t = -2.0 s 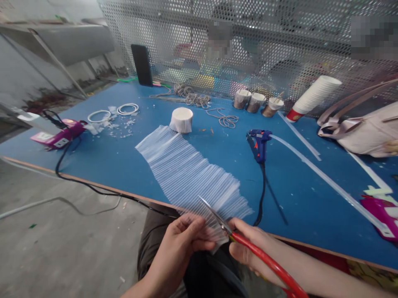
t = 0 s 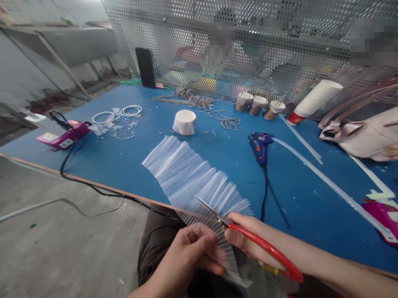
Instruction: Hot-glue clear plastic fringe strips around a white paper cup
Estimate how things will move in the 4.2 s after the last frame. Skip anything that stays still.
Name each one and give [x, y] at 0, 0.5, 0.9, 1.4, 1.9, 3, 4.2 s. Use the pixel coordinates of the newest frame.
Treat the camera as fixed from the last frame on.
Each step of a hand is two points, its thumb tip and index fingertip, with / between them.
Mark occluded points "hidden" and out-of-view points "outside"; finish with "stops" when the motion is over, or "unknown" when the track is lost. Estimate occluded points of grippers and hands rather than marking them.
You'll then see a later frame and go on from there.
red and yellow scissors: [231, 226] [231, 228] [232, 240] [226, 232] [224, 226] [229, 238] [223, 227]
left hand: [221, 232]/[219, 249] [220, 239]/[219, 235] [190, 213]/[194, 213] [203, 218]/[199, 216] [206, 218]/[203, 217] [191, 214]/[191, 209] [203, 216]/[201, 220]
right hand: [219, 236]/[229, 240] [220, 234]/[235, 242] [221, 256]/[231, 251] [218, 242]/[220, 245] [214, 229]/[222, 238] [218, 256]/[228, 250] [209, 233]/[226, 241]

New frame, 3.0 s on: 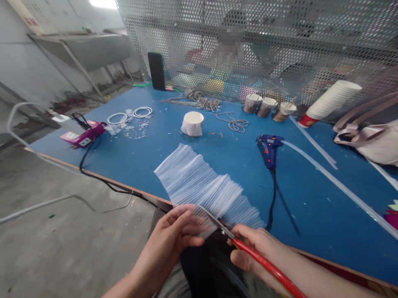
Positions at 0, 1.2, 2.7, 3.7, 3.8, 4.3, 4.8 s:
red and yellow scissors: [234, 240] [229, 228] hidden [228, 231] stops
wide pleated clear plastic sheet: [203, 187] [206, 189] [207, 191] [208, 192] [209, 191] stops
left hand: [197, 214]/[197, 208] [209, 216]/[207, 220] [190, 213]/[192, 206] [204, 213]/[200, 210] [205, 213]/[201, 210] stops
right hand: [223, 257]/[233, 252] [215, 233]/[232, 242] unknown

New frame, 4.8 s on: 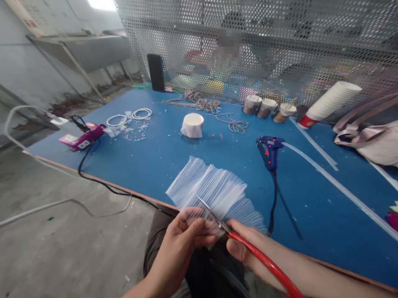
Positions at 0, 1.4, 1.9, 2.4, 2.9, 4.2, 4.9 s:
red and yellow scissors: [230, 233] [231, 235] [231, 233] [228, 230] [229, 231] [229, 234] [222, 230]
left hand: [208, 217]/[204, 213] [196, 209]/[194, 203] [196, 211]/[195, 206] [198, 214]/[199, 209] [200, 215]/[199, 209] [192, 211]/[191, 208] [197, 214]/[192, 201]
right hand: [220, 242]/[226, 246] [224, 254]/[228, 246] [225, 254]/[230, 247] [220, 249]/[226, 241] [220, 249]/[230, 246] [222, 260]/[225, 246] [213, 254]/[219, 242]

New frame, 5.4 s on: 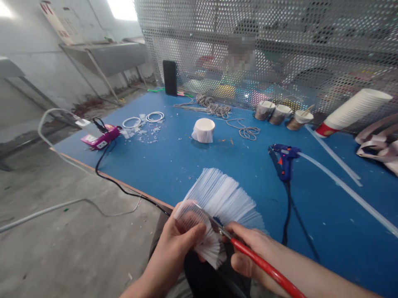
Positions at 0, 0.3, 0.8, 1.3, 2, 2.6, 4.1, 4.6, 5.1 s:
red and yellow scissors: [233, 240] [231, 239] [232, 238] [224, 232] [222, 228] [228, 193] [226, 169] [227, 174] [229, 180]
wide pleated clear plastic sheet: [221, 202] [220, 200] [221, 203] [221, 201] [220, 199] [217, 205] hidden hidden [159, 124]
narrow pleated clear plastic strip: hidden hidden hidden hidden hidden [165, 187] [169, 146] stops
left hand: [208, 222]/[204, 216] [209, 223]/[206, 216] [196, 210]/[199, 216] [199, 212]/[202, 218] [200, 215]/[201, 217] [159, 165]/[160, 172] unknown
right hand: [224, 264]/[226, 252] [225, 253]/[228, 255] [224, 263]/[234, 257] [216, 257]/[221, 245] [212, 250]/[219, 245] [219, 203]/[223, 191] [225, 176]/[223, 166] unknown

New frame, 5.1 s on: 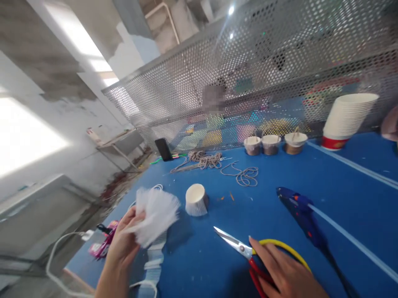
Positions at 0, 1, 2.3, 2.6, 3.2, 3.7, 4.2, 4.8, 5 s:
red and yellow scissors: [254, 257] [256, 255] [257, 261] [255, 266] [260, 257] [261, 246] [257, 251] [260, 293] [260, 293]
wide pleated clear plastic sheet: [154, 214] [214, 144] [366, 183] stops
white paper cup with plastic fringe: [197, 199] [197, 199] [197, 199] [197, 199] [197, 199] [195, 199] [193, 221] [203, 237] [210, 242]
left hand: [150, 209]/[145, 210] [211, 144]/[207, 138] [157, 170]/[154, 180] [164, 223]/[163, 219] [182, 204]/[186, 199] [197, 200]/[200, 202] [196, 217]/[201, 219] [221, 270]/[230, 260] [210, 284]/[218, 282]
right hand: [262, 267]/[248, 239] [249, 260]/[240, 230] [257, 258]/[247, 231] [260, 258]/[251, 232] [268, 253]/[257, 228] [270, 244]/[260, 220] [284, 257]/[261, 233] [220, 233]/[224, 220] [231, 228]/[230, 224]

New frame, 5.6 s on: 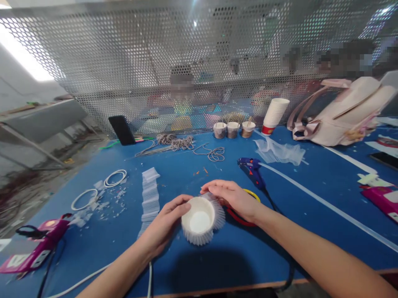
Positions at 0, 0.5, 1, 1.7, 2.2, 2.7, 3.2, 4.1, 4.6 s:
white paper cup with plastic fringe: [200, 219] [201, 228] [203, 231] [197, 212] [189, 214] [185, 226] [184, 234] [186, 233] [197, 199]
left hand: [194, 204]/[197, 205] [196, 207]/[201, 212] [198, 210]/[206, 214] [190, 202]/[191, 195] [188, 196]/[191, 197] [189, 208]/[193, 209] [188, 213]/[201, 221] [200, 208]/[205, 205] [195, 213]/[197, 205]
right hand: [207, 189]/[202, 193] [205, 208]/[208, 206] [207, 209]/[205, 215] [231, 189]/[223, 187] [247, 210]/[240, 210] [201, 218]/[199, 216] [201, 226]/[200, 230] [201, 231]/[205, 234] [199, 207]/[200, 211]

